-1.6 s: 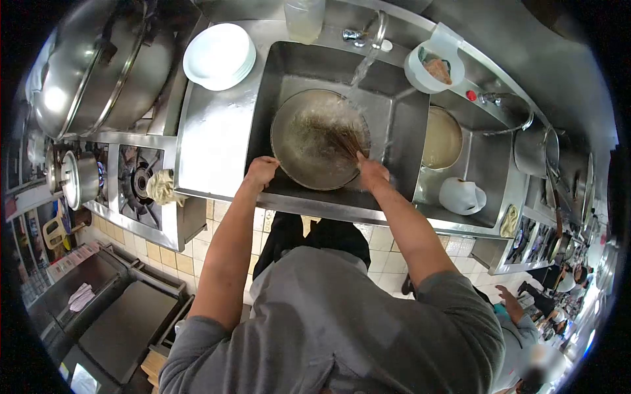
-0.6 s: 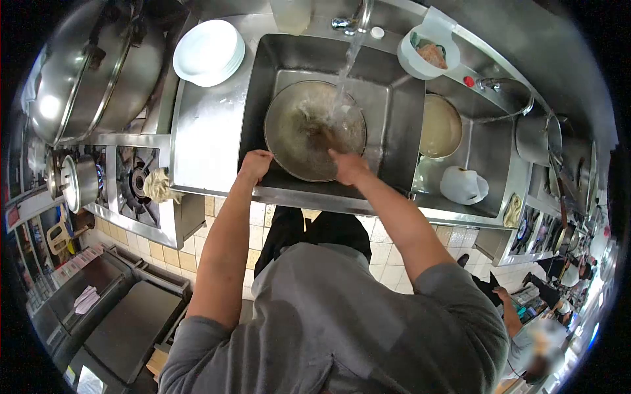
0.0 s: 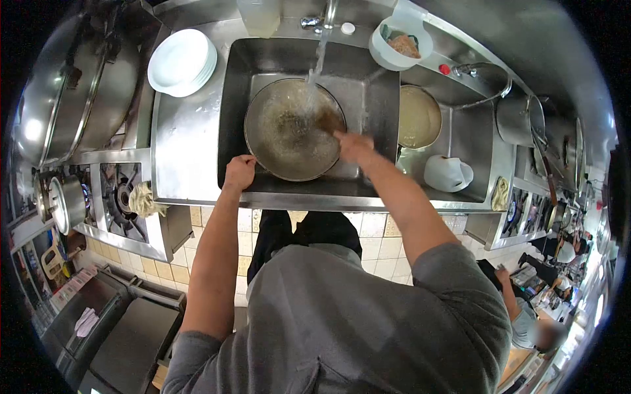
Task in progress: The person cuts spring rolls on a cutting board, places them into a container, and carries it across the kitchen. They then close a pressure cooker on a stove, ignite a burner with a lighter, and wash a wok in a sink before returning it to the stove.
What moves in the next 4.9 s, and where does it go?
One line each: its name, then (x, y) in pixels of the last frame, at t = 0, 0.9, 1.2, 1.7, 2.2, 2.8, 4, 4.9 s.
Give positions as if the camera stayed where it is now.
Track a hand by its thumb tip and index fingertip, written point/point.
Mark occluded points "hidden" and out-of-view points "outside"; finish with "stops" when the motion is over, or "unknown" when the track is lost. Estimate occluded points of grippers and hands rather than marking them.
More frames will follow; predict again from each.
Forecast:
bamboo wok brush: (330, 125) (316, 166) (337, 124) (327, 155) (313, 171) (324, 101) (290, 103) (316, 102)
right hand: (348, 151)/(337, 133) (340, 177)/(326, 163) (353, 150)/(345, 134) (344, 172)/(333, 154) (335, 188)/(323, 166) (338, 130)/(336, 105) (265, 122)/(293, 111) (340, 110)/(331, 99)

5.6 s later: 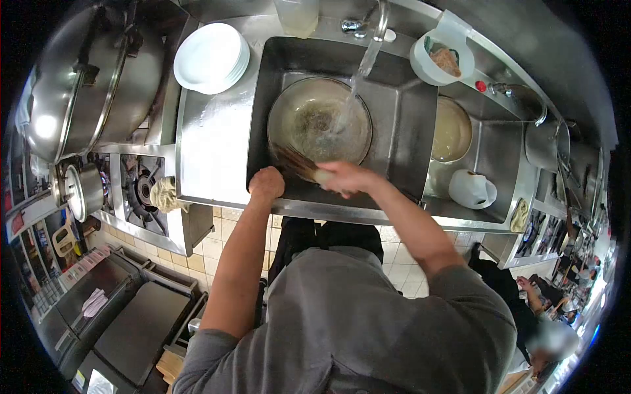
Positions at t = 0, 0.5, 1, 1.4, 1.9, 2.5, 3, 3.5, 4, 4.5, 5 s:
bamboo wok brush: (301, 165) (367, 100) (311, 169) (316, 122) (307, 157) (301, 152) (285, 124) (307, 116) (344, 150) (302, 167) (370, 127)
left hand: (275, 176)/(272, 177) (278, 176)/(273, 177) (281, 173)/(273, 173) (277, 175)/(274, 174) (282, 171)/(274, 170) (284, 167)/(275, 166) (286, 169)/(277, 167) (287, 165)/(277, 161) (286, 172)/(277, 172) (279, 174)/(278, 175) (282, 174)/(282, 171)
right hand: (323, 185)/(319, 164) (385, 120)/(378, 100) (329, 185)/(326, 163) (302, 139)/(320, 124) (335, 174)/(321, 150) (331, 177)/(314, 154) (292, 150)/(296, 120) (319, 138)/(317, 113) (371, 157)/(351, 137) (323, 186)/(318, 165) (380, 139)/(375, 121)

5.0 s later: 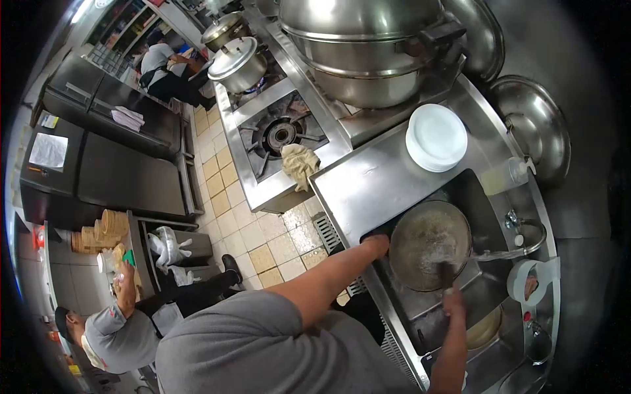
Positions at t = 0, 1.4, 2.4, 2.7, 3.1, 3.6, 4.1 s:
metal wok with black handle: (430, 245) (437, 245) (450, 270) (476, 291) (481, 293) (466, 270) (455, 274)
bamboo wok brush: (447, 279) (414, 248) (461, 331) (450, 370) (442, 366) (435, 328) (421, 331)
left hand: (379, 250)/(380, 247) (386, 250)/(379, 242) (405, 279)/(409, 277) (497, 273)/(493, 265) (506, 290)/(495, 275) (489, 285)/(476, 264) (490, 261)/(472, 255)
right hand: (444, 292)/(453, 278) (408, 281)/(415, 258) (442, 355)/(456, 343) outside/(440, 385) (420, 390)/(429, 381) (437, 342)/(437, 340) (438, 325)/(442, 322)

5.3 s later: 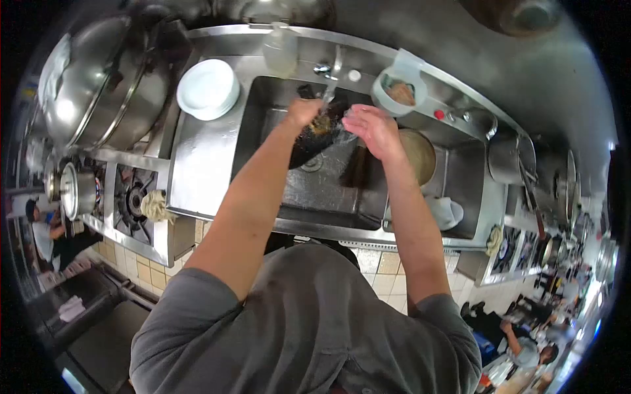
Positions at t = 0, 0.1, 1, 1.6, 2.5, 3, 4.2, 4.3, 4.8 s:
metal wok with black handle: (314, 136) (318, 136) (328, 152) (316, 144) (373, 205) (370, 237) (113, 346) (110, 347) (85, 314)
left hand: (322, 101)/(319, 109) (324, 102)/(322, 109) (337, 122)/(337, 125) (325, 91)/(328, 94) (277, 129)/(276, 119) (247, 324)/(244, 323) (106, 358)/(99, 356) (104, 348)/(97, 344) (74, 308)/(74, 310)
right hand: (362, 108)/(355, 106) (380, 125)/(374, 121) (336, 120)/(347, 99) (330, 142)/(336, 137) (359, 158)/(380, 137) (273, 181)/(271, 137) (91, 336)/(88, 331) (94, 336)/(92, 329) (67, 328)/(64, 320)

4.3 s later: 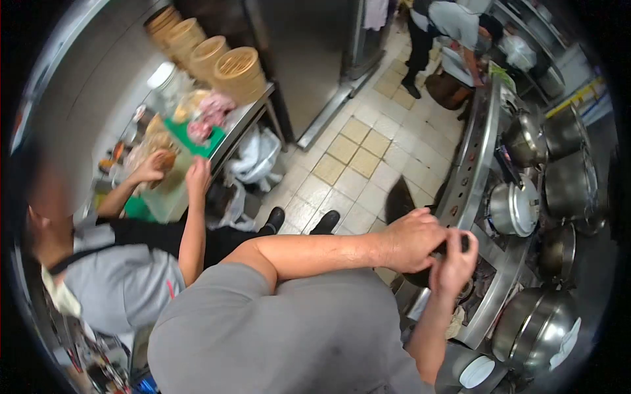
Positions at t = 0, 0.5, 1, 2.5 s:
metal wok with black handle: (414, 231) (435, 122) (478, 67) (525, 96)
left hand: (435, 253)/(449, 234) (448, 97)/(443, 87) (477, 35)/(475, 32) (509, 71)/(507, 72)
right hand: (455, 230)/(461, 228) (502, 146)/(506, 144) (585, 134)/(567, 117) (387, 134)/(383, 139)

